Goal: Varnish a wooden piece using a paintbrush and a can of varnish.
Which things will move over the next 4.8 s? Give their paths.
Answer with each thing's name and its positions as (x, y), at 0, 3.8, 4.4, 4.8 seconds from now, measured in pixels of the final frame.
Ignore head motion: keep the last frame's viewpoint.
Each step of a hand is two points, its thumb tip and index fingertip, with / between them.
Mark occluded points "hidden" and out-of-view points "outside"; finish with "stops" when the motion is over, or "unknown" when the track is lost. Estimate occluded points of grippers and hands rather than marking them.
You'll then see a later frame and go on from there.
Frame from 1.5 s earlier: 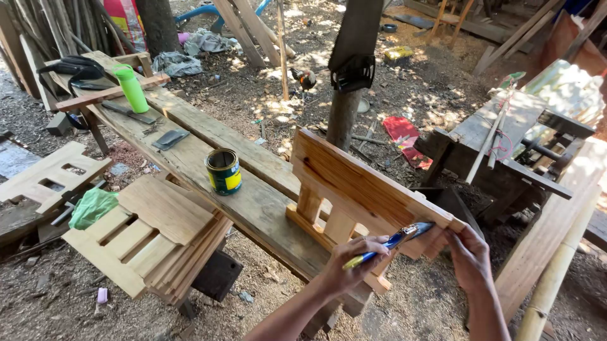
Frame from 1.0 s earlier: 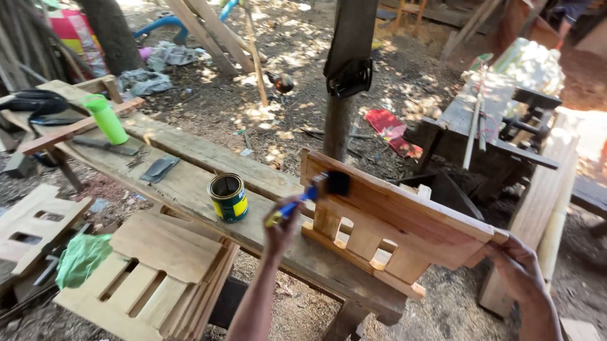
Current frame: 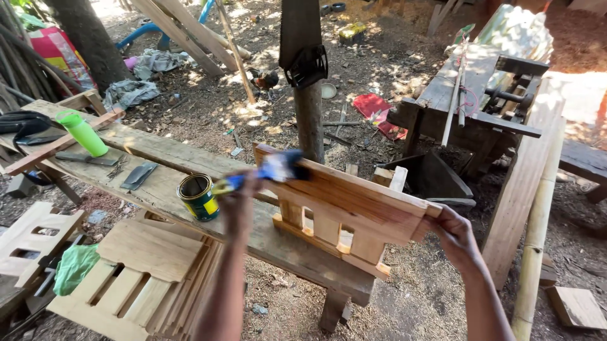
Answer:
blue and yellow paintbrush: (263, 173) (172, 175) (175, 170) (165, 168)
left hand: (250, 172)/(249, 171) (173, 169)/(174, 170) (177, 166)/(174, 166) (164, 167)/(163, 166)

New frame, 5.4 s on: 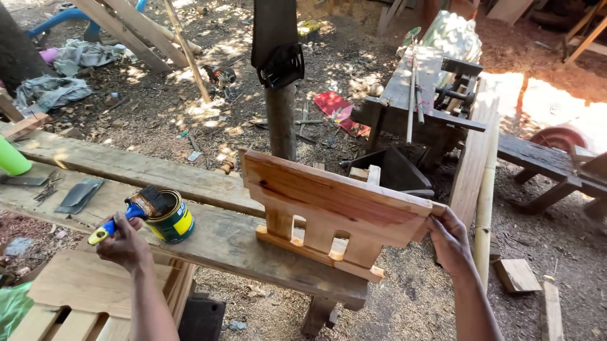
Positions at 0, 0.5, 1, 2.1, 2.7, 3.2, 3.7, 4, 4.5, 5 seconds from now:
blue and yellow paintbrush: (130, 213) (130, 216) (135, 212) (140, 208) (126, 215) (275, 229) (219, 203) (236, 214) (326, 241) (328, 245)
slatted wooden panel with dark grain: (330, 208) (330, 209) (334, 211) (334, 210) (335, 207) (337, 197) (335, 201) stops
left hand: (116, 211)/(116, 213) (110, 218)/(107, 239) (122, 211)/(123, 212) (133, 206)/(132, 208) (110, 219)/(109, 219) (261, 243)/(260, 237) (214, 213)/(212, 208) (233, 230)/(231, 228) (332, 259)/(328, 256) (321, 254)/(322, 251)
right hand: (430, 216)/(424, 208) (434, 213)/(424, 207) (446, 213)/(432, 211) (445, 210)/(431, 209) (445, 202)/(434, 207) (443, 192)/(435, 192) (440, 194)/(448, 197) (440, 197)/(441, 197) (439, 193)/(431, 196) (442, 197)/(432, 199)

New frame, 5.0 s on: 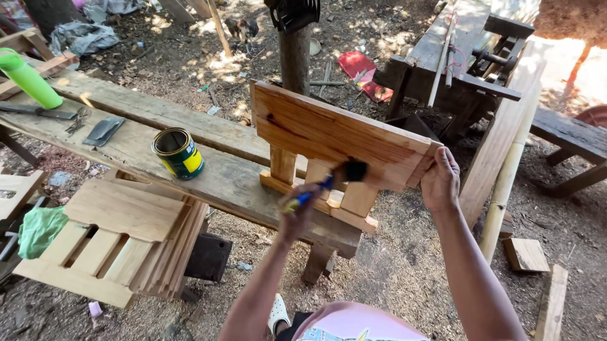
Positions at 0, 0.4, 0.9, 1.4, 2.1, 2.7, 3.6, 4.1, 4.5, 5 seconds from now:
blue and yellow paintbrush: (324, 186) (281, 172) (365, 220) (275, 184) (317, 211) (308, 200) (354, 205) (365, 199) (328, 170) (417, 211)
slatted wooden panel with dark grain: (334, 149) (340, 152) (336, 150) (338, 153) (336, 153) (341, 154) (335, 159) stops
left hand: (317, 194)/(317, 190) (283, 186)/(282, 185) (359, 231)/(357, 229) (271, 198)/(272, 197) (307, 218)/(307, 217) (301, 213)/(301, 211) (336, 216)/(336, 211) (351, 212)/(350, 206) (323, 184)/(322, 178) (421, 233)/(420, 232)

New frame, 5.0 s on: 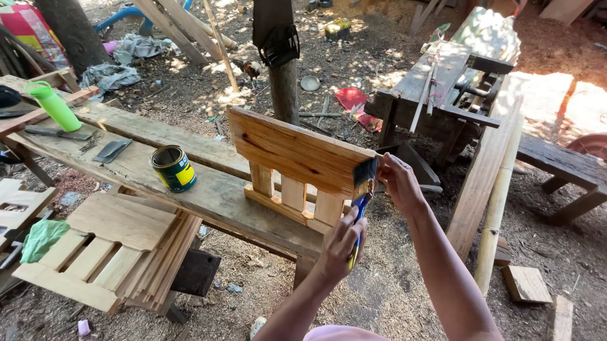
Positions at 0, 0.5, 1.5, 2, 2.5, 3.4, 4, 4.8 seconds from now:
blue and yellow paintbrush: (360, 205) (280, 170) (334, 199) (347, 193) (342, 211) (329, 219) (327, 212) (294, 197)
left hand: (364, 225)/(363, 224) (274, 180)/(273, 177) (318, 210)/(319, 209) (331, 205)/(330, 204) (328, 220)/(329, 217) (323, 229)/(325, 224) (316, 218)/(317, 217) (297, 212)/(297, 210)

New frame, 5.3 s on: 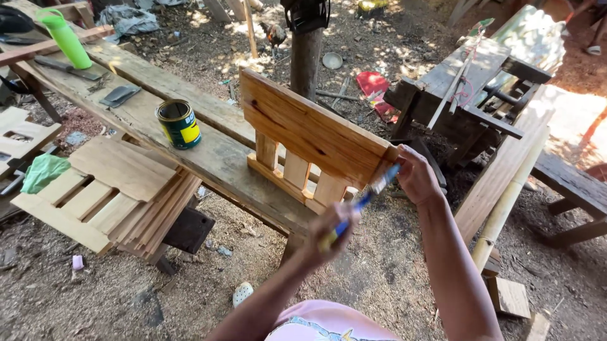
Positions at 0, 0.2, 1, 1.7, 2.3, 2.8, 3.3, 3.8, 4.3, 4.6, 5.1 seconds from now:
blue and yellow paintbrush: (362, 203) (315, 160) (317, 169) (301, 189) (320, 198) (345, 218) (329, 207) (327, 211) (335, 215) (342, 228) (329, 212)
left hand: (353, 219)/(354, 217) (308, 172)/(311, 172) (312, 179)/(311, 176) (302, 205)/(301, 205) (316, 208)/(316, 206) (338, 230)/(340, 228) (326, 221)/(325, 220) (324, 221)/(325, 221) (332, 228)/(330, 228) (342, 240)/(339, 239) (341, 236)/(347, 229)

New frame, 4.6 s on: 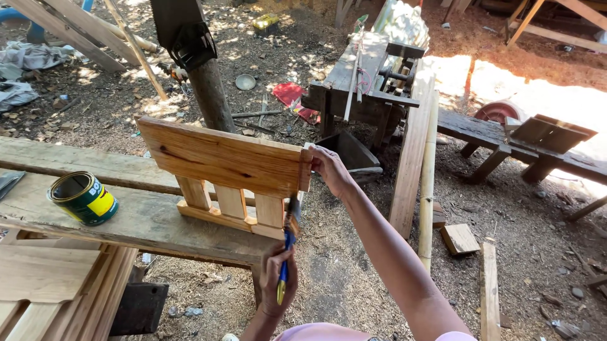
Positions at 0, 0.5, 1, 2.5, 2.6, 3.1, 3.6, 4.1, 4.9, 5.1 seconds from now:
blue and yellow paintbrush: (288, 242) (271, 232) (302, 241) (264, 215) (296, 221) (232, 213) (225, 217) (221, 207) (143, 181) (108, 179)
slatted wooden panel with dark grain: (229, 171) (228, 170) (228, 170) (232, 168) (230, 169) (230, 169) (233, 170) (229, 171) (249, 178) (250, 173)
left hand: (293, 253)/(289, 254) (291, 251)/(293, 242) (315, 258)/(316, 257) (279, 231)/(282, 234) (309, 240)/(312, 242) (243, 225)/(247, 228) (240, 229)/(245, 230) (223, 223)/(224, 224) (149, 200)/(148, 199) (114, 193)/(113, 195)
right hand: (312, 147)/(305, 154) (313, 146)/(307, 155) (319, 145)/(312, 149) (320, 144)/(313, 148) (319, 145)/(313, 150) (317, 144)/(310, 150) (320, 143)/(315, 149) (322, 145)/(318, 151) (334, 155)/(334, 159) (335, 152)/(333, 156)

